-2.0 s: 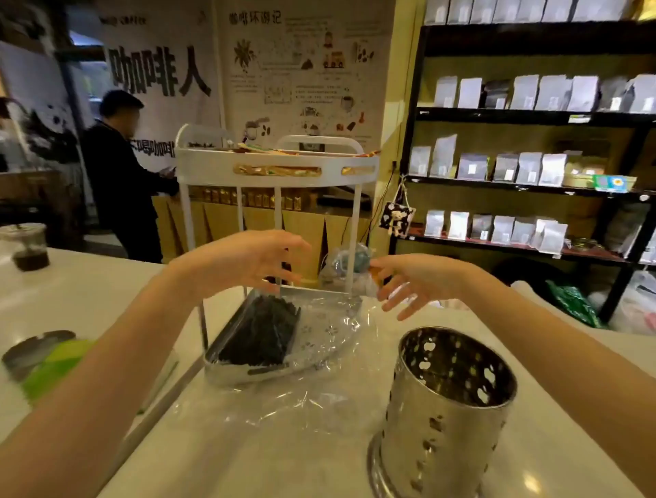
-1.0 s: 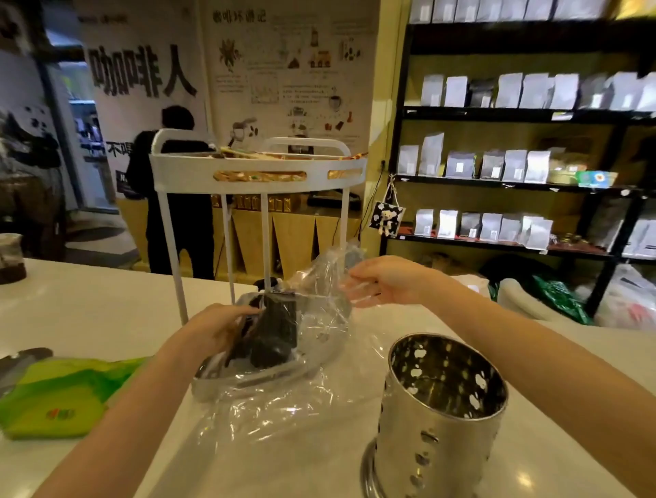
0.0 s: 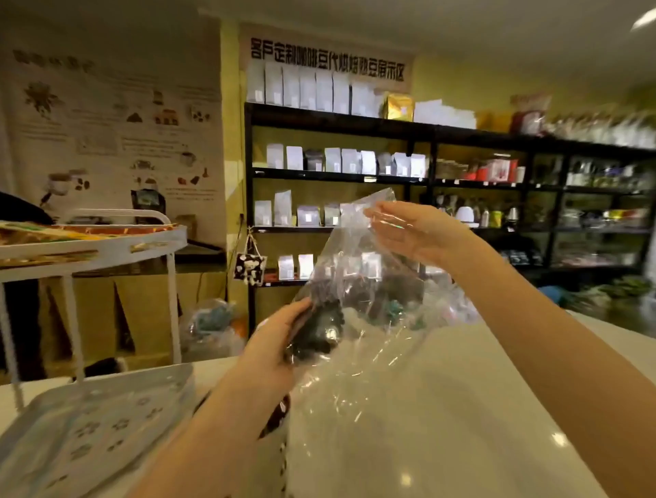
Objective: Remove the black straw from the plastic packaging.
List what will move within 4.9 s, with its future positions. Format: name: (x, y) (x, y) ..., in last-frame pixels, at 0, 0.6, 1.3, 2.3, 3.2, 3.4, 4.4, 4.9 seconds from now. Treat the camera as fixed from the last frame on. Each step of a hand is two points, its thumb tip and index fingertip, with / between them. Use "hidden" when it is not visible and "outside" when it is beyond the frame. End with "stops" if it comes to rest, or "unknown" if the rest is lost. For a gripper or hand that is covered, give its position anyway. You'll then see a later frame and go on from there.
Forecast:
clear plastic bag: (354, 329) outside outside outside outside outside outside outside
bundle of black straws: (316, 331) (373, 459) (359, 491) (373, 493) (373, 493) (373, 493) (375, 493) (396, 480)
left hand: (316, 305)/(320, 298) (377, 454)/(361, 418) outside outside outside outside outside/(344, 485) (362, 484)/(358, 479)
right hand: (380, 204)/(374, 207) (479, 395)/(477, 400) outside outside outside outside (447, 452)/(471, 443) (440, 359)/(443, 371)

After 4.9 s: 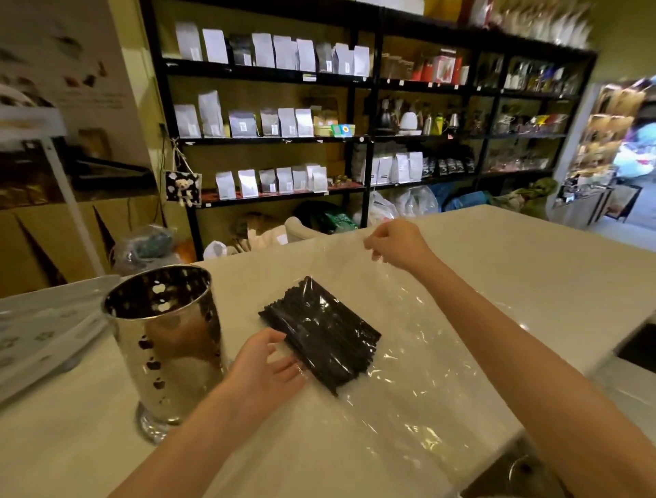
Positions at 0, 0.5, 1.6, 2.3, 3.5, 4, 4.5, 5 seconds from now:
clear plastic bag: (384, 344) (388, 280) (199, 170) (196, 143) (177, 114) (157, 83) (154, 24) (282, 90)
bundle of black straws: (322, 334) (321, 308) (122, 146) (132, 150) (136, 210) (164, 276) stops
left hand: (294, 342)/(292, 341) (317, 298)/(350, 314) (152, 152)/(155, 158) (154, 152)/(150, 144) (139, 152)/(107, 106) (116, 120)/(82, 69) (87, 78)/(57, 40) (232, 139)/(204, 52)
right hand: (365, 239)/(369, 250) (326, 152)/(327, 162) (238, 85)/(250, 95) (249, 89)/(244, 91) (289, 87)/(273, 106) (284, 85)/(266, 106) (298, 42)/(278, 61) (372, 100)/(364, 114)

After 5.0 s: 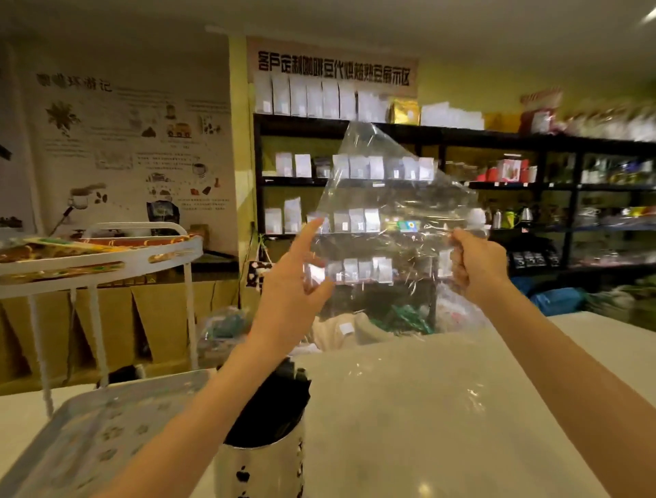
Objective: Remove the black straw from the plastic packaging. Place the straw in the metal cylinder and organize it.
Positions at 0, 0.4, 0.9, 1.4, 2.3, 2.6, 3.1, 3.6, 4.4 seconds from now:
clear plastic bag: (384, 241) (468, 419) outside outside (396, 484) stops
bundle of black straws: (272, 400) (272, 400) (272, 400) (272, 400) (257, 398) (258, 398) (264, 393) (260, 416) (251, 414)
left hand: (336, 275)/(324, 215) (417, 400)/(427, 400) outside outside/(399, 462) (252, 470)/(262, 355) (267, 457)/(277, 374) (291, 428)/(289, 395) (283, 468)/(291, 407) (277, 437)/(292, 378)
right hand: (456, 229)/(450, 243) (506, 330)/(515, 346) (480, 431)/(482, 414) (439, 412)/(429, 398) (267, 441)/(269, 334) (256, 430)/(247, 357) (242, 410)/(241, 377) (247, 454)/(233, 386) (264, 374)/(242, 349)

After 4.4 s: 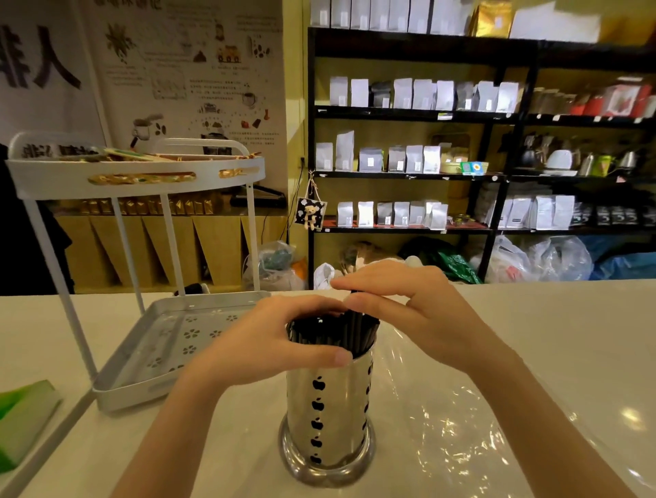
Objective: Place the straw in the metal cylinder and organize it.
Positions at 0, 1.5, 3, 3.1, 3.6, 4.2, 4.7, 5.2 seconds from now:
bundle of black straws: (330, 331) (334, 348) stops
single black straw: (356, 320) (263, 262) hidden hidden hidden hidden hidden hidden
single black straw: hidden hidden (409, 209) (385, 209) (281, 279) hidden hidden hidden
left hand: (357, 355)/(372, 302) (194, 216)/(182, 187) (339, 296)/(344, 255) (305, 270)/(303, 239) (257, 246)/(254, 205) (333, 299)/(344, 317) (325, 300)/(351, 305) (341, 312)/(361, 315)
right hand: (345, 293)/(323, 266) (372, 276)/(349, 283) (501, 109)/(492, 110) (479, 156)/(474, 156) (372, 291)/(354, 285) (354, 337)/(340, 318) (355, 316)/(348, 315) (365, 330)/(356, 323)

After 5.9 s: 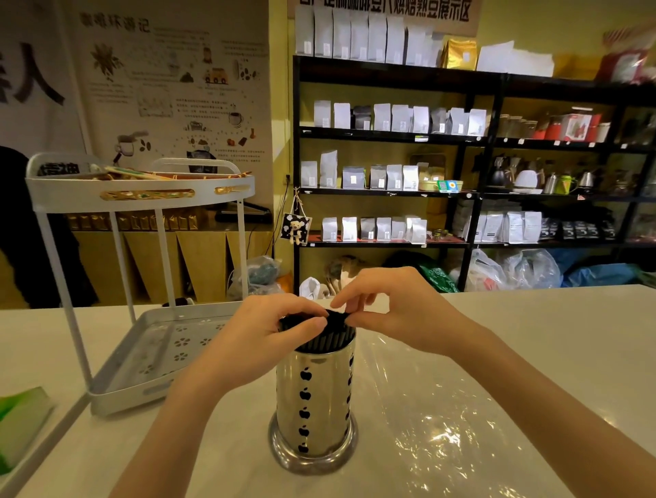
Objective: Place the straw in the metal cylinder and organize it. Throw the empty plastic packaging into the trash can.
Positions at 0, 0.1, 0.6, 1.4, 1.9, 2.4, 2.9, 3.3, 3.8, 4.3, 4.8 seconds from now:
clear plastic bag: (456, 421) (456, 421) (456, 421) (456, 421) (456, 421) (456, 421) (456, 421) (456, 421) (479, 446) (492, 442) (529, 404)
single black straw: hidden (348, 324) (372, 228) (273, 308) (291, 281) hidden hidden hidden hidden hidden hidden
left hand: (330, 318)/(345, 312) (330, 316)/(342, 308) (341, 311)/(354, 292) (283, 272)/(289, 237) (298, 261)/(298, 226) (293, 310)/(304, 288) (335, 340)/(334, 302) (448, 360)/(451, 346) (427, 431)/(393, 390) (419, 395)/(413, 368) (433, 337)/(423, 311)
right hand: (344, 317)/(327, 304) (343, 304)/(326, 290) (411, 140)/(410, 117) (342, 290)/(322, 296) (340, 323)/(320, 307) (314, 348)/(311, 311) (318, 334)/(310, 312) (405, 343)/(404, 292) (508, 397)/(538, 401) (528, 403)/(540, 387) (595, 369)/(593, 341)

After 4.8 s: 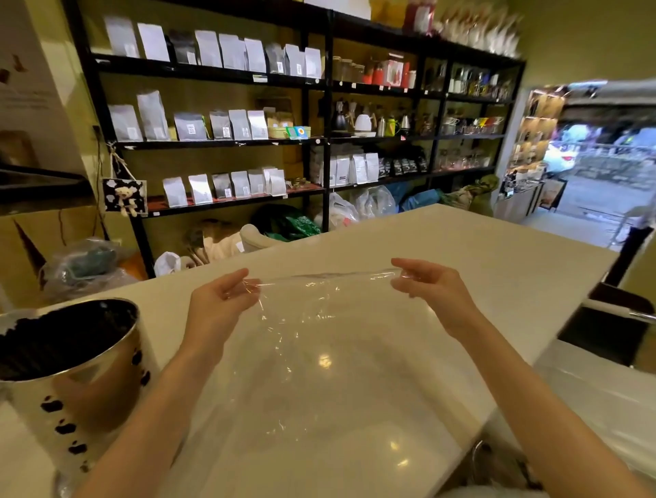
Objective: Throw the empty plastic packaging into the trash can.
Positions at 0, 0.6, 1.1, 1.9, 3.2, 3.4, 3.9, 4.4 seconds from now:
clear plastic bag: (328, 339) (321, 316) (327, 285) (333, 379) outside outside outside outside
left hand: (258, 293)/(247, 268) (278, 265)/(268, 237) (298, 293)/(279, 263) (289, 317)/(296, 293) outside outside outside outside
right hand: (392, 283)/(390, 260) (356, 284)/(351, 270) (373, 271)/(369, 268) (398, 352)/(392, 309) outside outside outside outside

